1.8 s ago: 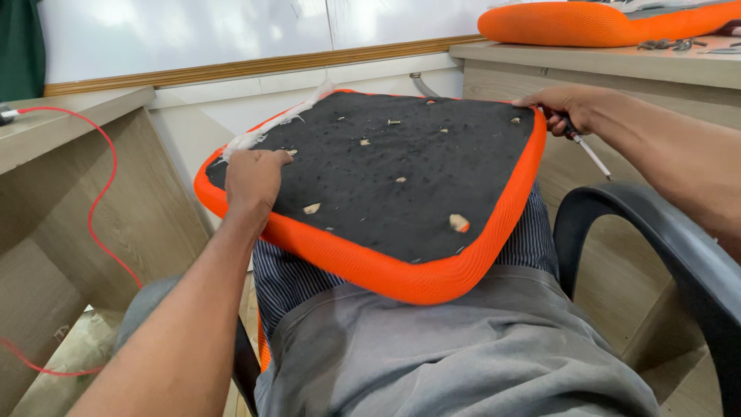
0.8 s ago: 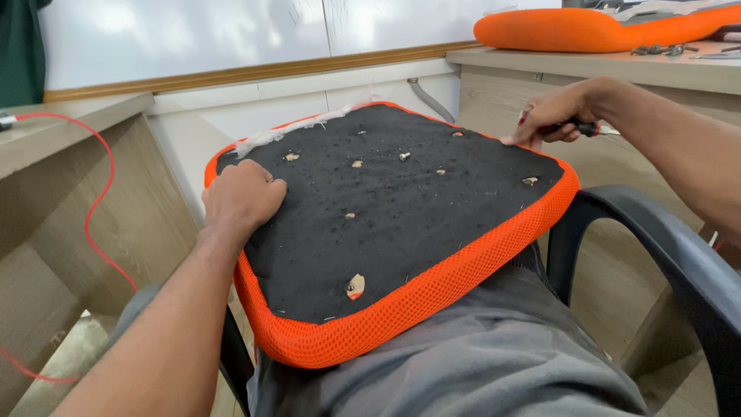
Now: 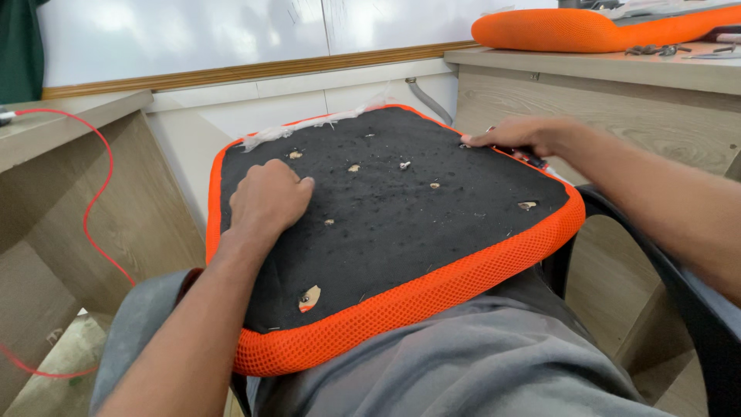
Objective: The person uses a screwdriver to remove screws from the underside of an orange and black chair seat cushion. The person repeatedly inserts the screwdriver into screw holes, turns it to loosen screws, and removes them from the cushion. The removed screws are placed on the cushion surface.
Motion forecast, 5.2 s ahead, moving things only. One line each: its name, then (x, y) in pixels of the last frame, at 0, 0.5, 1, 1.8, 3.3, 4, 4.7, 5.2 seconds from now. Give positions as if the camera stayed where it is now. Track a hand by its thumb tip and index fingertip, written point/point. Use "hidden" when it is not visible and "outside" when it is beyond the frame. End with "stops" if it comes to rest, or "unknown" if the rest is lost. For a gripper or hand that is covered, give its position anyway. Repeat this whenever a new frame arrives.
orange and black seat cushion: (382, 220) (388, 216) (384, 210) (387, 210) (382, 213) (379, 209) (370, 199) (355, 198)
red and black screwdriver: (533, 159) (549, 172) (549, 171) (556, 167) (555, 172) (552, 172) (523, 174) (526, 123)
bunch of metal screws: hidden hidden hidden hidden (351, 177) (332, 187) (315, 180) (315, 180)
left hand: (307, 182)/(294, 192) (295, 183)/(286, 185) (388, 160)/(360, 168) (351, 175)/(339, 172) (359, 181)/(332, 164) (368, 312)/(342, 200) (331, 288)/(312, 196) (448, 198)/(439, 175)
right hand: (464, 143)/(489, 158) (480, 150)/(497, 163) (481, 147)/(501, 156) (472, 152)/(513, 171) (476, 158)/(513, 171) (474, 156)/(503, 170) (458, 157)/(492, 169) (489, 52)/(498, 62)

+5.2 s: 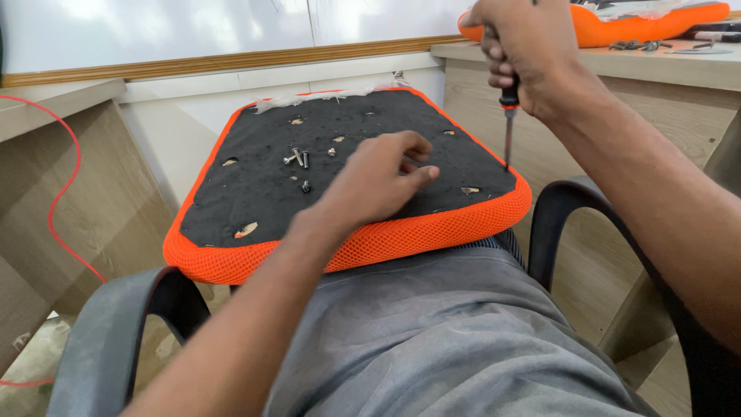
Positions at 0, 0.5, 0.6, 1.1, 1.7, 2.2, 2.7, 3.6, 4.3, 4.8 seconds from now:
red and black screwdriver: (509, 95) (483, 98) (483, 98) (488, 97) (504, 89) (496, 81) (491, 87) stops
left hand: (432, 173)/(423, 152) (468, 172)/(465, 160) (469, 171)/(467, 159) (470, 169)/(470, 158) (469, 170)/(472, 162) (469, 170)/(474, 166) (469, 168)/(474, 158) (467, 170)/(470, 160) (469, 163)/(465, 164) (469, 158)/(466, 163)
right hand: (472, 21)/(481, 32) (466, 6)/(503, 21) (464, 9)/(501, 21) (464, 6)/(491, 24) (515, 17)/(493, 49) (496, 39)/(478, 42) (484, 68)/(488, 55) (495, 80)/(485, 57) (500, 73)/(485, 48) (490, 79)/(482, 52)

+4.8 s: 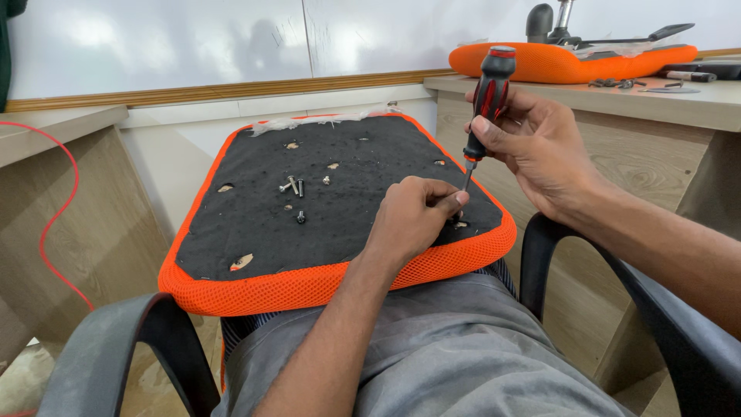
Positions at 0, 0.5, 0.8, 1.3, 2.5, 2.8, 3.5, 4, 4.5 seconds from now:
right hand: (481, 124)/(473, 99) (487, 120)/(475, 96) (480, 121)/(474, 92) (480, 117)/(478, 82) (483, 113)/(475, 89) (487, 112)/(476, 87) (474, 121)/(480, 88) (476, 119)/(460, 106) (472, 138)/(469, 117)

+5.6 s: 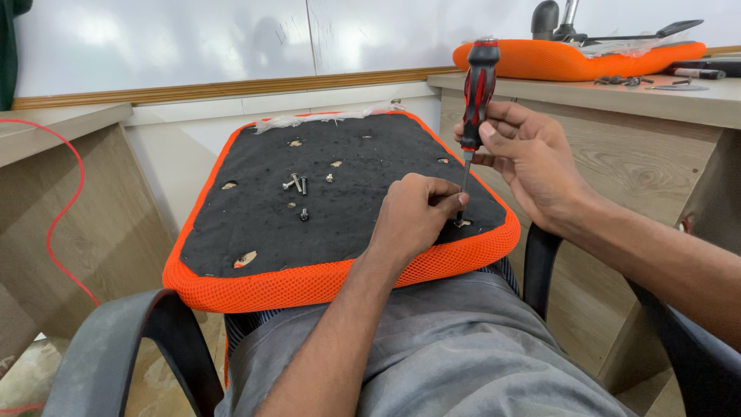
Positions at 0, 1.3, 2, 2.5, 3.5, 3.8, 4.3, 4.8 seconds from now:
right hand: (483, 128)/(470, 114) (472, 135)/(473, 110) (483, 126)/(475, 108) (477, 130)/(465, 111) (485, 127)/(469, 112) (483, 129)/(472, 107) (471, 130)/(468, 111) (469, 134)/(467, 108)

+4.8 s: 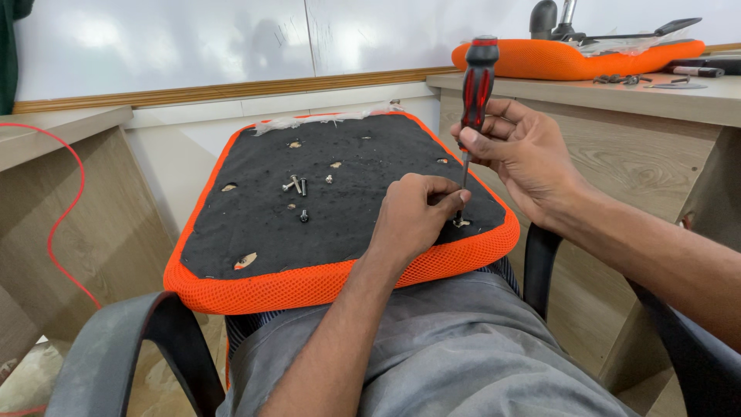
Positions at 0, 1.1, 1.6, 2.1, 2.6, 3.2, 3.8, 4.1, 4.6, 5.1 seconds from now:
right hand: (467, 135)/(465, 109) (474, 135)/(472, 109) (476, 133)/(474, 107) (474, 132)/(475, 107) (471, 131)/(473, 111) (480, 129)/(478, 99) (478, 128)/(470, 111) (476, 131)/(471, 112) (465, 133)/(475, 117) (469, 126)/(458, 116)

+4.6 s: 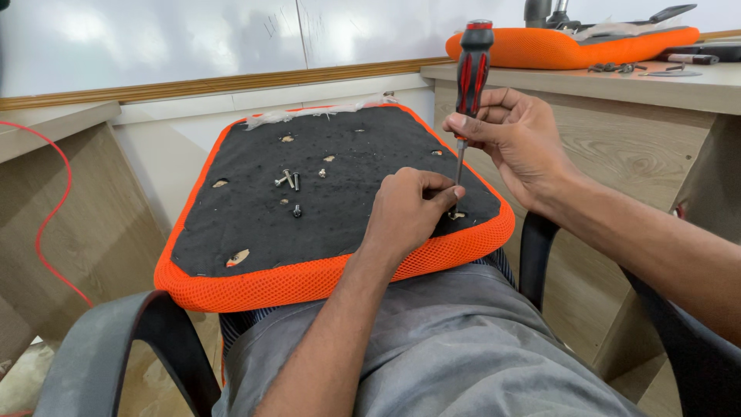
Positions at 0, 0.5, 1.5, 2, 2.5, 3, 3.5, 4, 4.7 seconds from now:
right hand: (458, 122)/(468, 107) (462, 116)/(450, 106) (478, 112)/(462, 99) (472, 114)/(461, 98) (473, 111)/(462, 100) (477, 106)/(459, 95) (472, 112)/(462, 94) (472, 115)/(466, 99) (468, 114)/(466, 103)

